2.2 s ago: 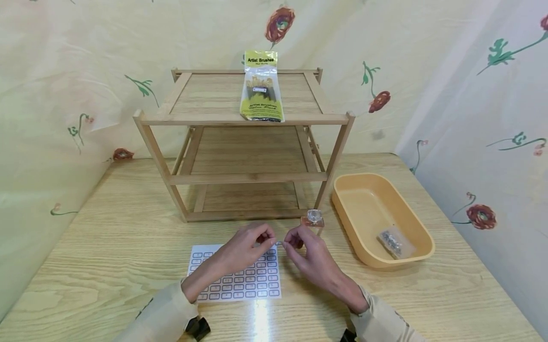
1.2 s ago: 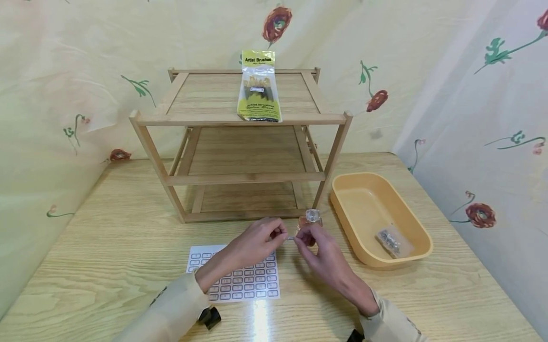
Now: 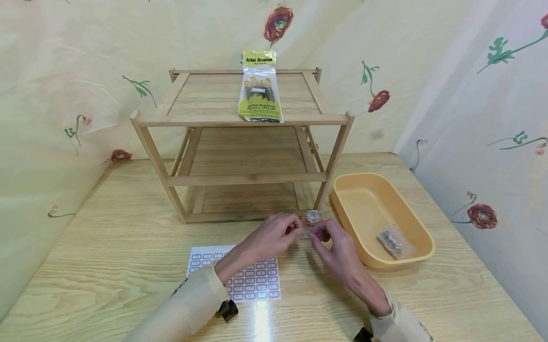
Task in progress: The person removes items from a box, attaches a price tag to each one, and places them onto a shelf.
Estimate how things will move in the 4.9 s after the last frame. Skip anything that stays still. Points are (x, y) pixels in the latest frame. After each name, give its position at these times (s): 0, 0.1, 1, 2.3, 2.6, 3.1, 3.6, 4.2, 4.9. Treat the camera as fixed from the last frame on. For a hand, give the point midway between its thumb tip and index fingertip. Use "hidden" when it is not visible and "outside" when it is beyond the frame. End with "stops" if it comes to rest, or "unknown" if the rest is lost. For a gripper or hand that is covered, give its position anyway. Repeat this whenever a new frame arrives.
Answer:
right hand: (321, 235) (322, 235) (327, 232) (327, 230) (327, 229) stops

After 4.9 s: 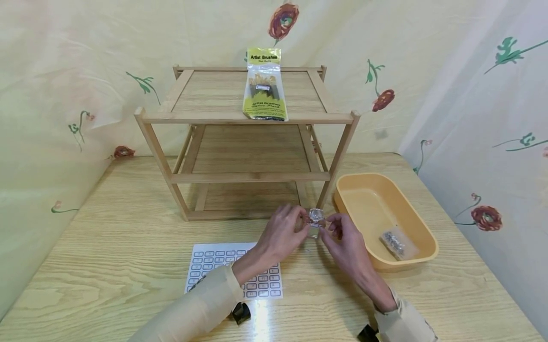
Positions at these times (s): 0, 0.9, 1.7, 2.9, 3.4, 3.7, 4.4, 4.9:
small white price tag sticker: (314, 225) (314, 225) (313, 223) (308, 220) (307, 216) (308, 212) (297, 202) (292, 193)
glass perfume bottle: (314, 223) (314, 224) (312, 225) (307, 224) (305, 220) (306, 215) (295, 205) (290, 196)
left hand: (317, 224) (318, 221) (316, 219) (289, 222) (272, 217) (263, 214) (243, 207) (226, 203)
right hand: (333, 226) (326, 225) (326, 227) (322, 226) (322, 222) (322, 219) (313, 209) (308, 199)

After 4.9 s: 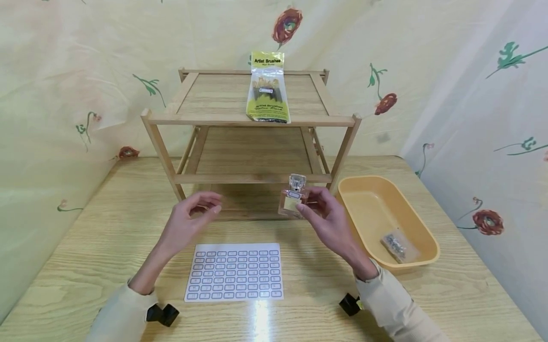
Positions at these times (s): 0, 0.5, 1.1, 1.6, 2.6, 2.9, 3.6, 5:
small white price tag sticker: (294, 195) (294, 187) (288, 181) (290, 177) (287, 169) (284, 165) (274, 159) (255, 151)
glass perfume bottle: (292, 198) (292, 190) (288, 184) (288, 180) (285, 172) (282, 167) (273, 162) (255, 154)
left hand: (228, 204) (207, 197) (183, 186) (174, 178) (182, 171) stops
right hand: (309, 201) (308, 193) (304, 188) (305, 183) (301, 175) (298, 170) (290, 164) (272, 156)

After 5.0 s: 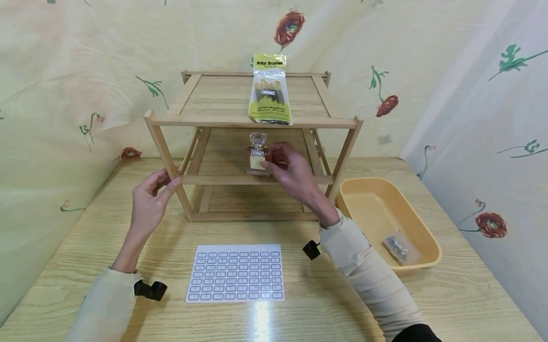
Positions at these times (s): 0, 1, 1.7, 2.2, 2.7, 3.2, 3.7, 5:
left hand: (187, 175) (187, 175) (187, 175) (187, 175) (187, 174) (188, 174) (186, 175) (219, 198)
right hand: (273, 158) (272, 154) (272, 153) (273, 153) (275, 152) (287, 153) (296, 161) (310, 184)

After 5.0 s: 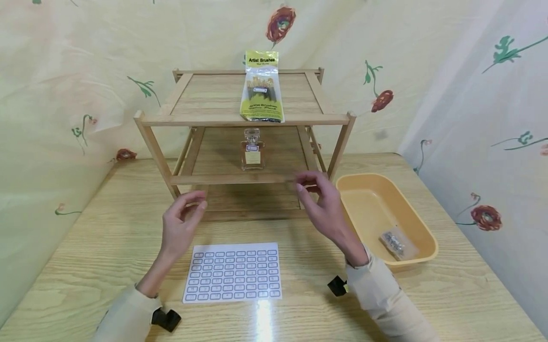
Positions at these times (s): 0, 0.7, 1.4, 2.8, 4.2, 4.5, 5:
left hand: (213, 199) (240, 204) (265, 208) (310, 213) (346, 231) (353, 234) (361, 232)
right hand: (306, 183) (326, 190) (345, 193) (391, 204) (406, 215) (407, 218) (407, 221)

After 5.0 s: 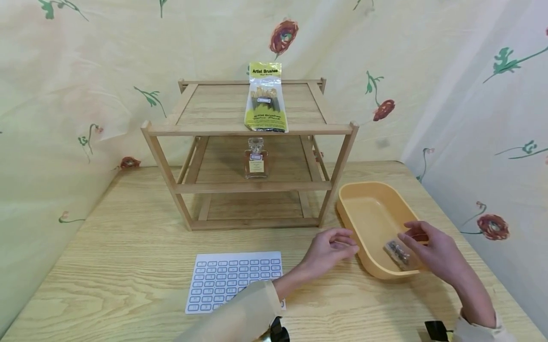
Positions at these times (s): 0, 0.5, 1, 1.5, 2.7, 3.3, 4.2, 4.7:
small clear bag of metal hardware: (400, 254) (400, 254) (400, 254) hidden (391, 249) (393, 245) (397, 235) (387, 231)

